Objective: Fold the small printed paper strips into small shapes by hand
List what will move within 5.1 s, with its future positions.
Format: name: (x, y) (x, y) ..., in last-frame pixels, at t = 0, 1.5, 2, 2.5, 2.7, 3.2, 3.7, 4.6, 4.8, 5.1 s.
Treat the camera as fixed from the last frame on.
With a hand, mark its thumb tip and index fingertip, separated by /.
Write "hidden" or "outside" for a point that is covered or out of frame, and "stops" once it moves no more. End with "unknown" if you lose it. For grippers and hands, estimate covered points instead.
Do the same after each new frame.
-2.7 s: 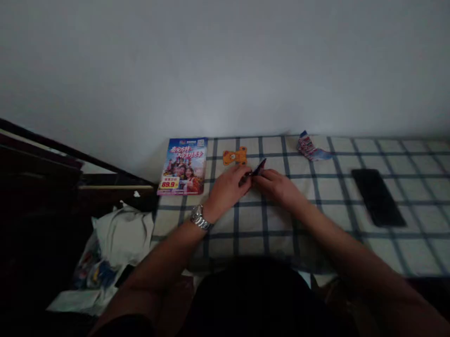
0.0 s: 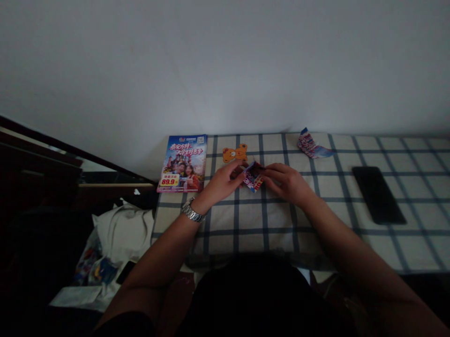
left hand: (245, 175)/(249, 168) (244, 180)/(252, 171) (246, 181)/(253, 172) (249, 173)/(247, 178) (249, 173)/(246, 178) (252, 175)/(248, 179) (250, 171)/(246, 175) (250, 179)/(249, 167) (253, 182)/(255, 168) (254, 184)/(254, 174)
right hand: (264, 180)/(257, 176) (268, 175)/(265, 171) (266, 174)/(267, 172) (262, 183)/(262, 177) (263, 182)/(263, 176) (264, 180)/(263, 174) (269, 175)/(264, 168) (267, 177)/(264, 164) (266, 181)/(262, 166) (265, 181)/(260, 167)

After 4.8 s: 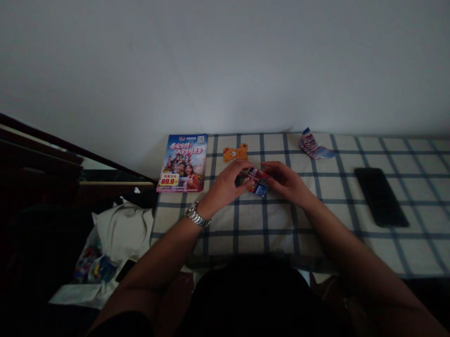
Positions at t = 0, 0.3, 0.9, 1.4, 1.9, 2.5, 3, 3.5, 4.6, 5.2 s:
left hand: (253, 183)/(255, 168) (255, 185)/(254, 174) (252, 181)/(249, 173) (253, 179)/(252, 171) (250, 178)/(252, 169) (250, 177)/(253, 167) (250, 177)/(254, 168) (250, 177)/(255, 169) (259, 193)/(258, 171) (256, 180)/(257, 169)
right hand: (267, 182)/(263, 166) (265, 181)/(261, 167) (261, 180)/(260, 168) (258, 181)/(257, 169) (257, 180)/(256, 168) (261, 179)/(252, 167) (260, 179)/(252, 172) (258, 180)/(251, 173) (263, 177)/(256, 174) (264, 182)/(260, 164)

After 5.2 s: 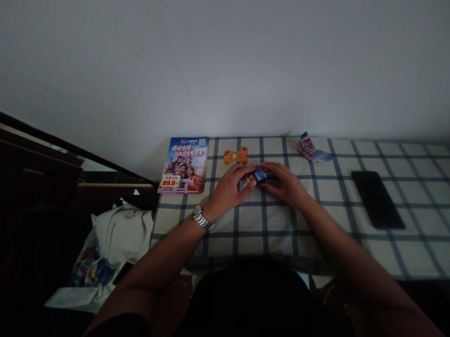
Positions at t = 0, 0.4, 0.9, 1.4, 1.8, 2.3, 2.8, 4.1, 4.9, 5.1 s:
left hand: (255, 183)/(257, 171) (257, 184)/(259, 177) (255, 181)/(258, 172) (247, 177)/(249, 173) (246, 178)/(246, 175) (247, 179)/(250, 169) (255, 184)/(255, 174) (249, 178)/(251, 173) stops
right hand: (264, 185)/(259, 166) (265, 181)/(263, 170) (264, 180)/(263, 179) (268, 175)/(265, 170) (265, 178)/(264, 171) (264, 178)/(261, 172) (263, 178)/(259, 172) (262, 181)/(254, 172) (259, 182)/(252, 174) (259, 182)/(253, 177)

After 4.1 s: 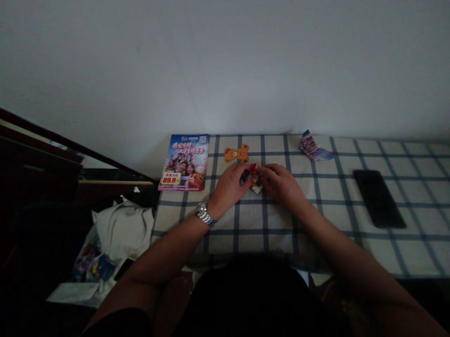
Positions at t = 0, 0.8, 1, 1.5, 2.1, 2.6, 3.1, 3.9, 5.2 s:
colorful printed folded paper: (254, 176) (254, 177) (254, 177) (254, 177) (254, 179) (255, 181) (256, 178) (256, 180) (261, 187)
left hand: (250, 177)/(252, 171) (249, 177)/(252, 172) (250, 177)/(253, 173) (254, 181)/(255, 175) (250, 179)/(247, 176) (251, 180)/(248, 176) (250, 177)/(250, 173) (252, 173)/(248, 172) (258, 181)/(255, 179)
right hand: (263, 179)/(255, 170) (260, 180)/(253, 173) (260, 181)/(254, 175) (263, 179)/(257, 171) (261, 180)/(257, 175) (262, 177)/(259, 165) (265, 176)/(265, 165) (267, 173)/(267, 175) (264, 176)/(265, 176)

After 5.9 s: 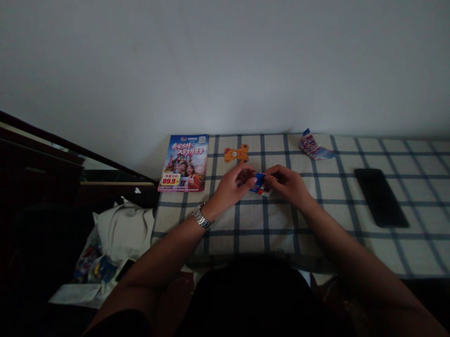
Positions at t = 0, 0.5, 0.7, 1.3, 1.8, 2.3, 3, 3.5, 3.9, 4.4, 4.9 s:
left hand: (256, 180)/(255, 174) (253, 175)/(251, 173) (250, 173)/(249, 172) (251, 175)/(249, 173) (254, 175)/(249, 174) (256, 180)/(255, 180) (257, 179)/(253, 181) (256, 182)/(255, 181) (257, 180)/(253, 183) (255, 177)/(250, 179) (251, 175)/(249, 175)
right hand: (264, 178)/(264, 177) (264, 178)/(264, 174) (266, 176)/(265, 173) (268, 176)/(267, 175) (267, 175)/(266, 176) (264, 179)/(262, 179) (266, 175)/(263, 178) (263, 179)/(261, 182) (261, 182)/(257, 185) (263, 179)/(262, 186) (264, 178)/(261, 179)

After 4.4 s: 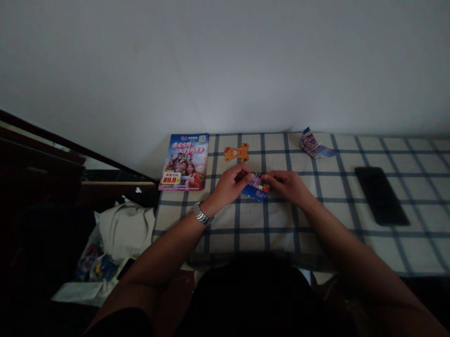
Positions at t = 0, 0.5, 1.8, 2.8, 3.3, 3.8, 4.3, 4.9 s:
colorful printed folded paper: (256, 187) (255, 184) (253, 178) (256, 174) stops
left hand: (255, 175)/(250, 178) (252, 173)/(249, 174) (251, 178)/(253, 174) (254, 192)/(261, 187) (253, 192)/(261, 189) (252, 190)/(261, 186) (254, 188)/(260, 183) (256, 185)/(258, 181)
right hand: (263, 178)/(262, 185) (264, 177)/(261, 178) (263, 181)/(256, 171) (267, 179)/(260, 177) (269, 177)/(265, 178) (270, 179)/(264, 178) (268, 179)/(263, 176) (262, 186)/(258, 182)

